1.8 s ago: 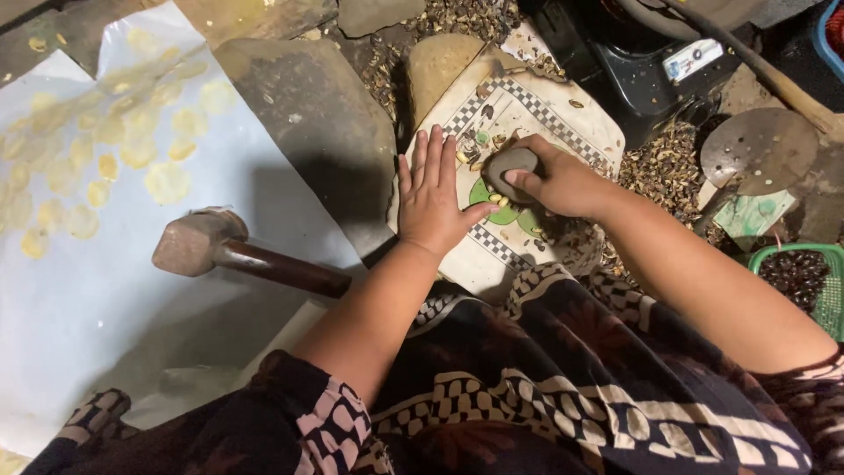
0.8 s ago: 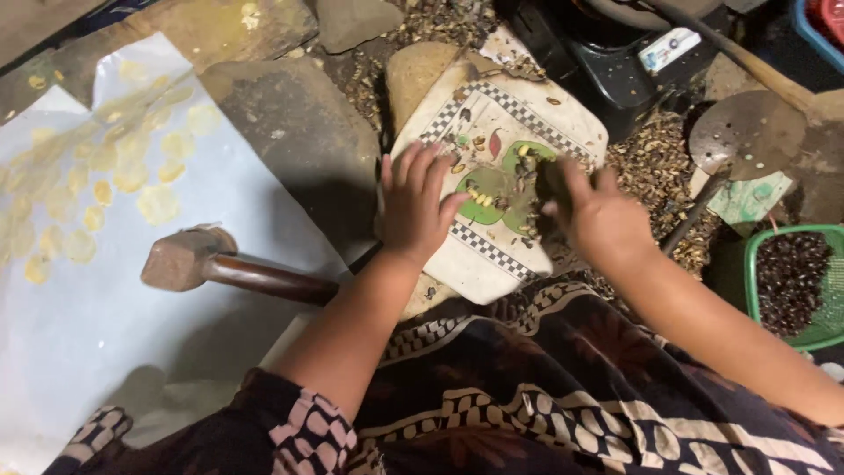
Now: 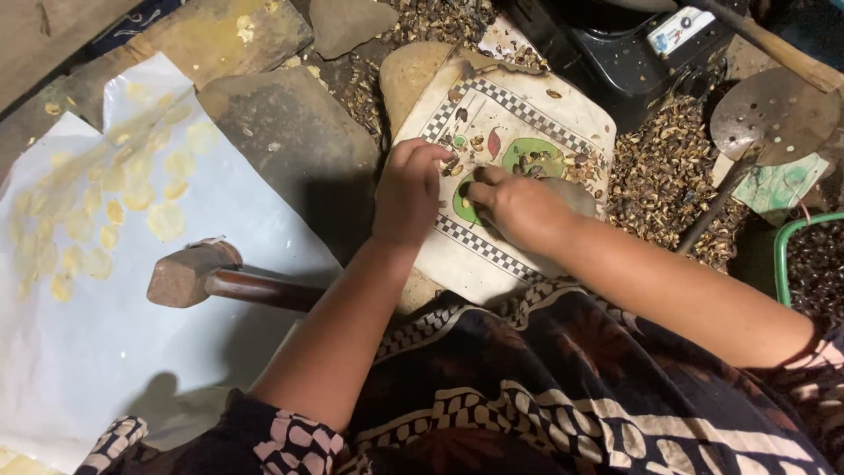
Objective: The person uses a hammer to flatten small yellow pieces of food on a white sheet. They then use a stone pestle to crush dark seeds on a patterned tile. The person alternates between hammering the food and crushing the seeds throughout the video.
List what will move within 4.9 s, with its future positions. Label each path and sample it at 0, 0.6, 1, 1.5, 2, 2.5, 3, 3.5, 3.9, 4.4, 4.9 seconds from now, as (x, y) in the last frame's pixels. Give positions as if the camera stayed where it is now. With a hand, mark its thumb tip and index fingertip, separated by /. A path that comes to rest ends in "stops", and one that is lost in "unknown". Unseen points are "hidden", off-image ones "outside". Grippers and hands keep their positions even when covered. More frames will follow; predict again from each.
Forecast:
square-headed hammer with dark wooden handle: (218, 281) (218, 281) (218, 281) (219, 255) (98, 57) (180, 114) (104, 121) (167, 154) (188, 184) (218, 170) (188, 231)
handful of small yellow kernels: (469, 190) (463, 176) hidden hidden hidden hidden hidden hidden (153, 255) (148, 261) (142, 267)
left hand: (437, 163)/(447, 156) (447, 163)/(464, 156) (323, 93)/(345, 73) (132, 250)/(135, 232) (210, 184)/(201, 184) (163, 238)/(155, 232) (198, 198)/(185, 188) (159, 253)/(141, 245) (159, 252)/(146, 252) (183, 243)/(165, 239) (149, 267)/(131, 266)
right hand: (485, 222)/(476, 207) (467, 204)/(461, 180) (436, 149)/(419, 125) (224, 287)/(248, 251) (135, 118)/(157, 118) (178, 155)/(211, 133) (127, 175)/(139, 164) (174, 197)/(196, 166) (190, 216)/(220, 186) (225, 211)/(260, 210) (196, 245)/(218, 224)

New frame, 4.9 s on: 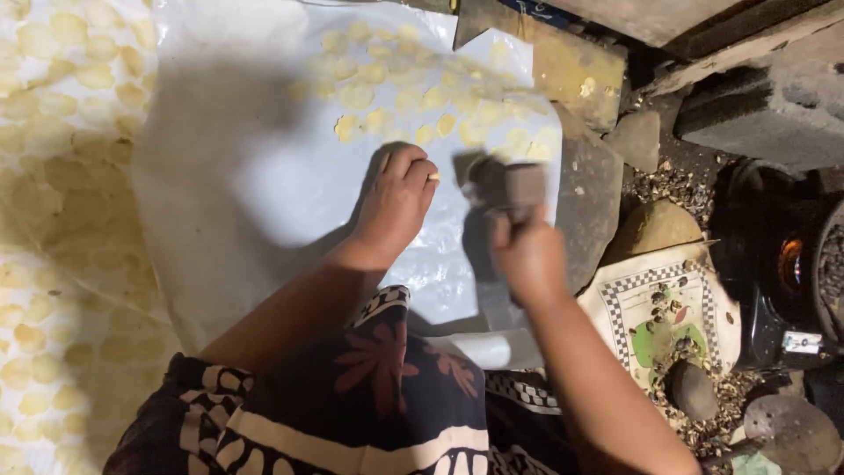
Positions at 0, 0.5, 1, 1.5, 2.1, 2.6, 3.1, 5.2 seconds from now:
square-headed hammer with dark wooden handle: (514, 195) (569, 179) (489, 175) (472, 199) (454, 150) (447, 141) (459, 133) (536, 247)
left hand: (436, 179)/(432, 169) (441, 190)/(434, 177) (409, 176)/(412, 160) (414, 176)/(421, 166) (377, 171)/(380, 132) (375, 177)/(383, 143) (375, 179)/(388, 147) unknown
right hand: (508, 208)/(536, 211) (499, 200)/(511, 212) (476, 194)/(513, 196) (465, 220)/(495, 215) (448, 185)/(478, 171) (442, 171)/(473, 158) (456, 160)/(485, 147) outside

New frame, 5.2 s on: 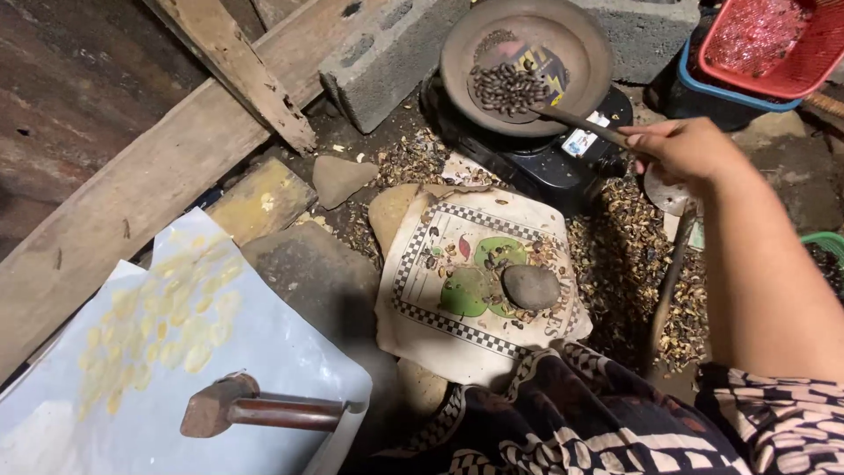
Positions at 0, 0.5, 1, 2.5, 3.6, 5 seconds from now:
round grey stone pestle: (530, 286) (530, 286) (530, 286) (511, 263) (475, 285) (478, 265)
handful of dark roasted seeds: hidden (510, 82) (512, 94) hidden hidden (435, 285)
right hand: (632, 141)/(618, 133) (483, 95)/(529, 64) (509, 96)/(511, 91) (512, 287)/(514, 252) (478, 304)/(472, 270) (472, 276)/(480, 251)

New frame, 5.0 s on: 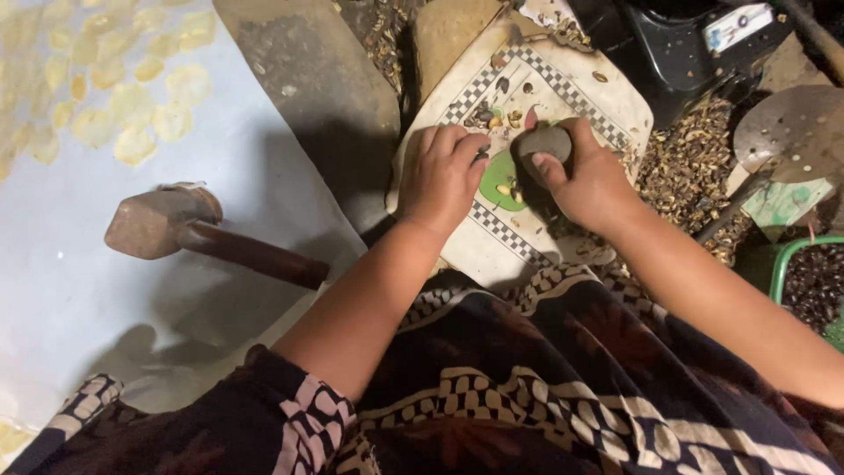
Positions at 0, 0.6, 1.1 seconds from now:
round grey stone pestle: (543, 148) (512, 147) (526, 130)
right hand: (535, 159)/(553, 130) (519, 171)/(522, 127) (526, 152)/(535, 128)

